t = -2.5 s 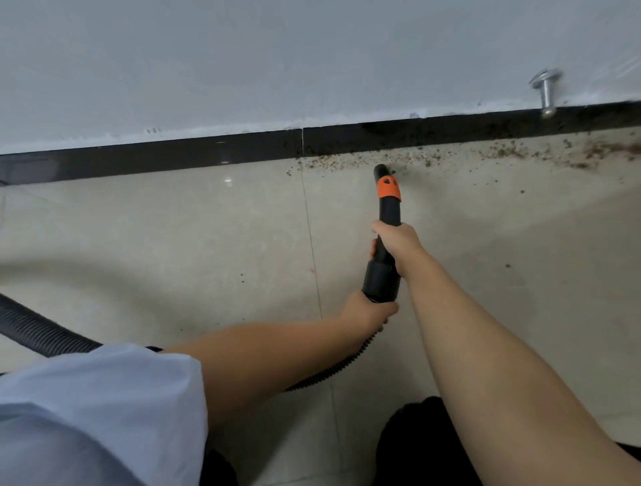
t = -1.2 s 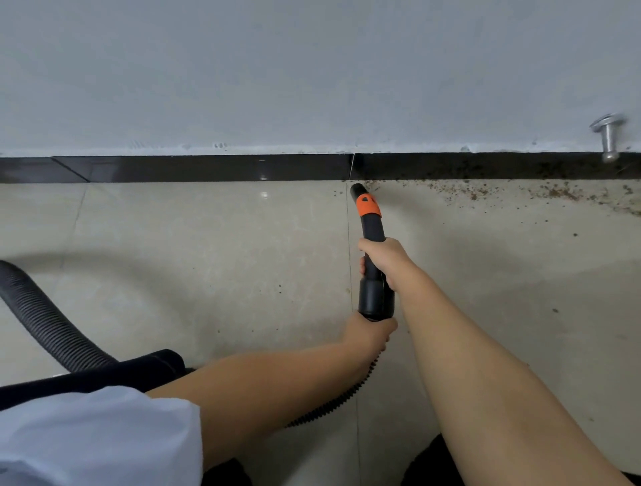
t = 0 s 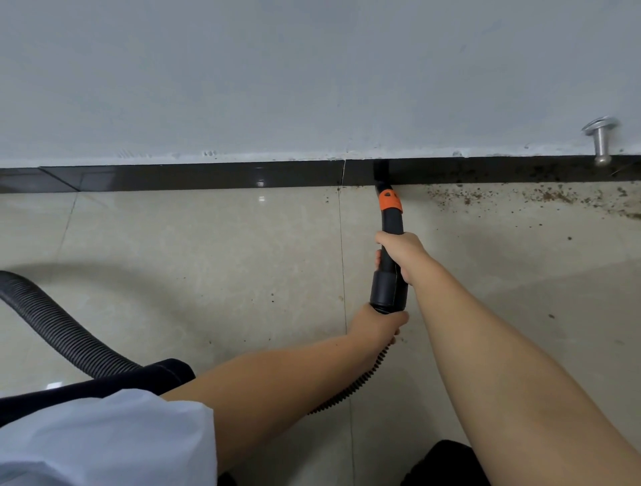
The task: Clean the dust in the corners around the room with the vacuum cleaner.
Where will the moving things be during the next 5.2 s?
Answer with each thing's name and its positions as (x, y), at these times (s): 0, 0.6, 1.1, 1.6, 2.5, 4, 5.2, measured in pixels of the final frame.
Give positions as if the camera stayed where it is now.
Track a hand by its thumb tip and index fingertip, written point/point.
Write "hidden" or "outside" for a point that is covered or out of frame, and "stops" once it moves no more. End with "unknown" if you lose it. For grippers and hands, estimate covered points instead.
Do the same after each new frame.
black vacuum hose nozzle with orange collar: (392, 243) (358, 247) (358, 267) (338, 274) (293, 400) (571, 314) (626, 312)
left hand: (406, 316)/(400, 309) (379, 318)/(373, 312) (398, 341)/(392, 336) (387, 341)/(381, 344) outside/(337, 482) (584, 401)/(558, 389) (632, 402)/(611, 383)
right hand: (374, 246)/(380, 244) (343, 249)/(347, 247) (343, 273)/(346, 271) (323, 282)/(327, 278) (272, 405)/(278, 403) (544, 309)/(552, 312) (603, 310)/(608, 313)

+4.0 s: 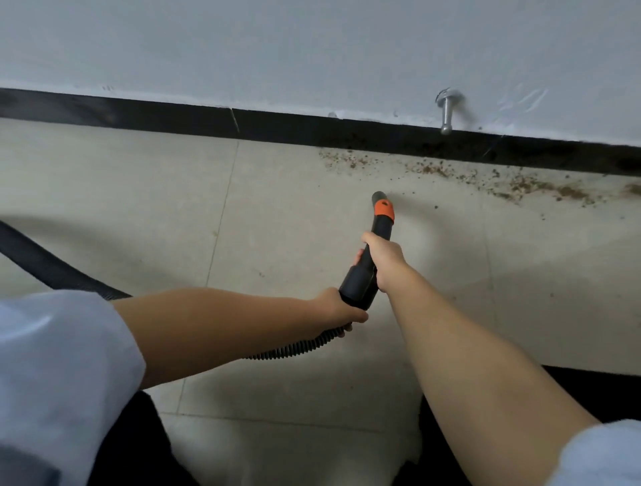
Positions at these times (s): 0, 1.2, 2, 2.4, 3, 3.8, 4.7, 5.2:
black vacuum hose nozzle with orange collar: (375, 248) (435, 258) (382, 234) (425, 229) (322, 229) (339, 217) (340, 208) (363, 204)
left hand: (364, 318)/(355, 312) (419, 331)/(412, 318) (390, 308)/(384, 300) (416, 295)/(409, 286) (326, 300)/(313, 299) (337, 286)/(326, 284) (341, 277)/(331, 273) (355, 268)/(347, 265)
right hand: (359, 245)/(364, 248) (418, 255)/(423, 258) (368, 236)/(372, 235) (408, 226)/(415, 227) (307, 227)/(311, 228) (325, 217)/(330, 218) (325, 209)/(330, 209) (350, 204)/(354, 205)

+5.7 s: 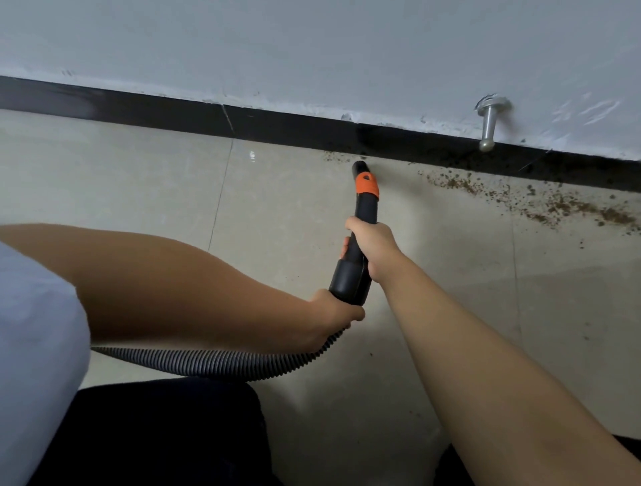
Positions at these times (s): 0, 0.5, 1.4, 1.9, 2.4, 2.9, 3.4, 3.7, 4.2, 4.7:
black vacuum hose nozzle with orange collar: (363, 230) (370, 230) (332, 214) (372, 235) (471, 274) (552, 301) (484, 267) (507, 261) (514, 252) (449, 243)
left hand: (361, 314)/(349, 306) (360, 312)/(350, 303) (339, 294)/(329, 288) (367, 320)/(355, 312) (466, 362)/(445, 345) (534, 384)/(517, 369) (482, 352)/(470, 341) (494, 341)/(477, 328) (498, 330)/(483, 319) (449, 326)/(435, 315)
right hand: (344, 231)/(351, 232) (353, 229)/(360, 231) (316, 216)/(322, 216) (354, 235)/(360, 237) (450, 269)/(455, 270) (525, 292)/(536, 296) (465, 266)/(472, 266) (484, 257)/(490, 260) (492, 249)/(500, 251) (432, 244)/(438, 244)

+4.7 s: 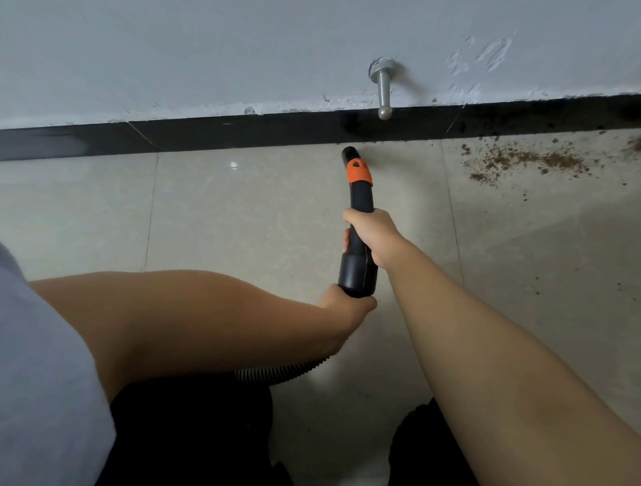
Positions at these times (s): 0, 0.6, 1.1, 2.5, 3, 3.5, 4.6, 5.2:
black vacuum hose nozzle with orange collar: (361, 219) (422, 210) (393, 204) (424, 215) (445, 233) (431, 253) (506, 344) (581, 325)
left hand: (371, 303)/(361, 294) (410, 288)/(401, 279) (391, 284)/(379, 275) (414, 297)/(402, 287) unknown
right hand: (345, 223)/(350, 222) (404, 208)/(410, 209) (374, 204)/(380, 205) (405, 212)/(411, 215) (422, 236)/(429, 237) (413, 260)/(422, 261) (491, 356)/(499, 357) (560, 332)/(570, 335)

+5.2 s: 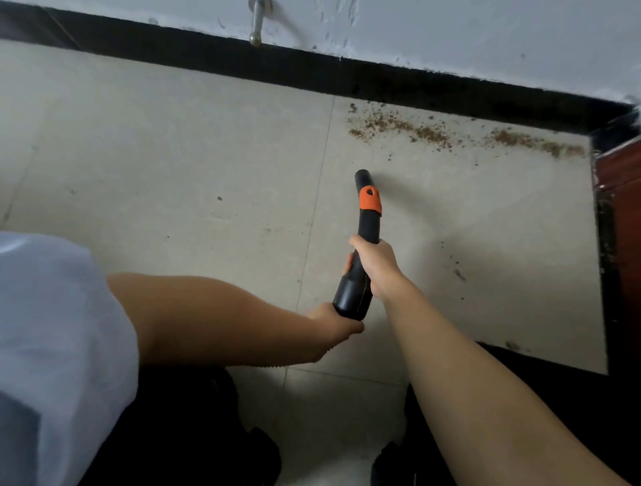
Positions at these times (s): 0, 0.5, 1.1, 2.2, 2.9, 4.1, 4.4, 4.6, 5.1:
black vacuum hose nozzle with orange collar: (367, 243) (377, 225) (409, 220) (401, 204) (407, 200) (387, 182) (365, 177) (400, 176) (371, 169)
left hand: (362, 328)/(349, 319) (363, 304)/(354, 298) (386, 294)/(375, 288) (387, 279)/(375, 274) (402, 275)/(388, 271) (378, 255)/(367, 250) (362, 250)/(351, 248) (385, 250)/(377, 246) (365, 242)/(355, 239)
right hand: (348, 246)/(354, 249) (358, 228)/(364, 228) (391, 218)/(393, 223) (384, 204)/(390, 207) (391, 199)/(399, 200) (371, 182)/(376, 184) (350, 177)/(357, 179) (383, 178)/(390, 178) (355, 171)/(361, 171)

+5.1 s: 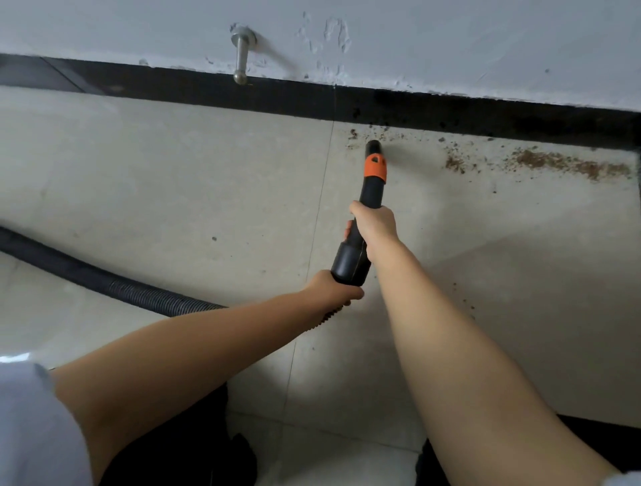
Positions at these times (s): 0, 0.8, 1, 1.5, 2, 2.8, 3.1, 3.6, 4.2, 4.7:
black vacuum hose nozzle with orange collar: (367, 211) (419, 205) (398, 201) (354, 202) (415, 193) (335, 185) (333, 194) (331, 183) (309, 186) (418, 262)
left hand: (361, 294)/(351, 288) (397, 282)/(387, 275) (387, 281)/(378, 275) (353, 284)/(344, 280) (398, 269)/(389, 261) (342, 265)/(334, 259) (343, 278)/(335, 271) (337, 260)/(329, 255) (316, 264)/(310, 259) (397, 349)/(385, 332)
right hand: (349, 213)/(355, 214) (401, 204)/(406, 206) (380, 204)/(387, 203) (339, 205)/(344, 204) (399, 191)/(404, 193) (321, 190)/(326, 189) (318, 202)/(322, 200) (316, 186)/(321, 186) (295, 190)/(299, 188) (398, 258)/(405, 260)

